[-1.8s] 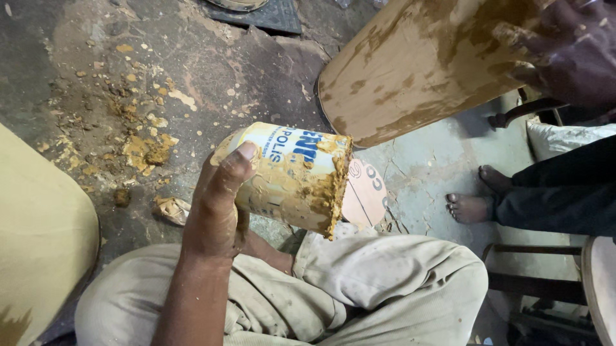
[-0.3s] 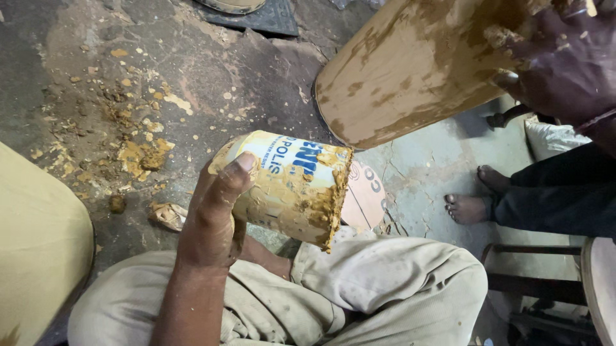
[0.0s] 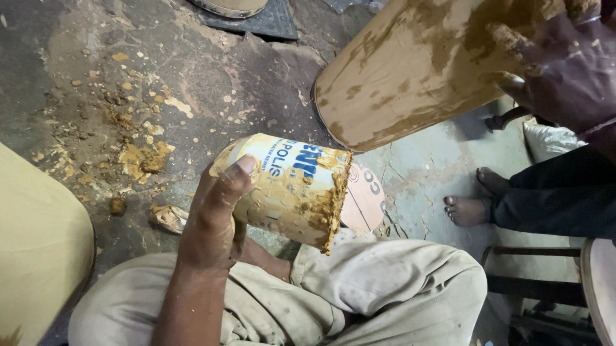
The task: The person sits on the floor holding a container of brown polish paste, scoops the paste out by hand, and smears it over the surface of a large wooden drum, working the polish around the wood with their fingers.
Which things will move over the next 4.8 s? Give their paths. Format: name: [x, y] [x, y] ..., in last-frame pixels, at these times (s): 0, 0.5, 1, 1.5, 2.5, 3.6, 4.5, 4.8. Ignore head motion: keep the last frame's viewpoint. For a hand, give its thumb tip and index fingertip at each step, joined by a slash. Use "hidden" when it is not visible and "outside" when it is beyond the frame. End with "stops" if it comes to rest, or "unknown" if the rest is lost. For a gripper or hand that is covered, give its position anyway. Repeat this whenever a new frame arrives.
white wood polish container with brown paste: [286, 191] [285, 192] [280, 192] [277, 193] [268, 190] [273, 183] [266, 184] [268, 184]
left hand: [245, 166]/[271, 146] [247, 167]/[269, 147] [240, 169]/[255, 146] [232, 170]/[252, 147] [229, 167]/[245, 148] [230, 163]/[243, 148] [233, 165]/[249, 156] [235, 159]/[248, 152]
right hand: [500, 83]/[499, 51] [490, 89]/[488, 50] [498, 86]/[504, 46] [483, 92]/[489, 43] [450, 96]/[465, 60] [389, 113]/[392, 84] [338, 235]/[341, 214] [326, 241]/[325, 220]

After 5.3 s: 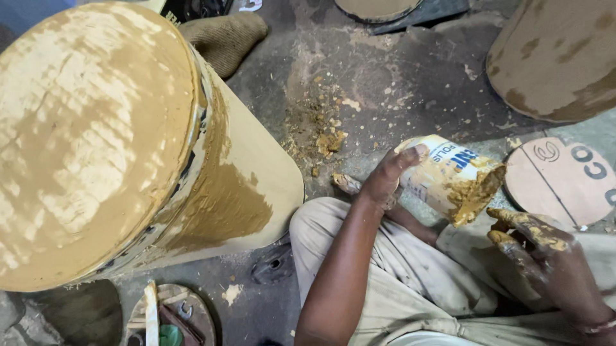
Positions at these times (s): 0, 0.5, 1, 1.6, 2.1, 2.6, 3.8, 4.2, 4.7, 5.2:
white wood polish container with brown paste: [449, 177] [451, 185] [436, 171] [473, 196] [419, 211] [401, 194] [407, 195] [407, 189] [404, 179] [391, 138]
left hand: [414, 150]/[434, 148] [419, 156]/[436, 150] [387, 148]/[418, 136] [423, 170]/[445, 155] [366, 184]/[409, 157] [359, 171]/[398, 151] [367, 170]/[401, 150] [369, 162]/[401, 146] [363, 149]/[395, 137] [335, 135]/[365, 119]
right hand: [506, 244]/[504, 218] [500, 246]/[500, 222] [557, 158]/[550, 147] [504, 108]/[489, 97] [381, 126]/[358, 118] [396, 140]/[377, 129] [522, 176]/[511, 155] [520, 176]/[511, 155] [510, 179]/[503, 148] [538, 188]/[528, 165]

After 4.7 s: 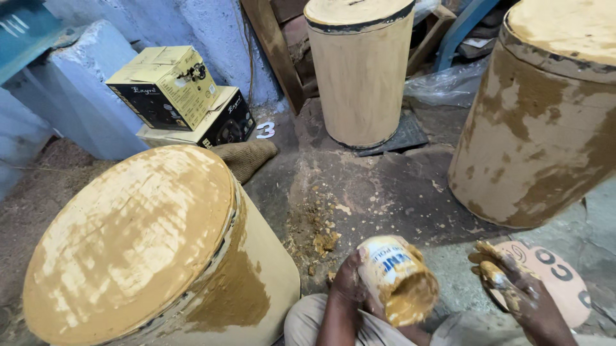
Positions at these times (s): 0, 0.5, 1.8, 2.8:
white wood polish container with brown paste: [397, 278] [381, 238] [396, 255] [390, 254]
left hand: [356, 247]/[384, 237] [331, 233]/[357, 220] [354, 246]/[368, 227] [357, 249]/[365, 222]
right hand: [496, 280]/[484, 250] [512, 286]/[501, 264] [450, 299]/[437, 273] [436, 277]/[431, 267]

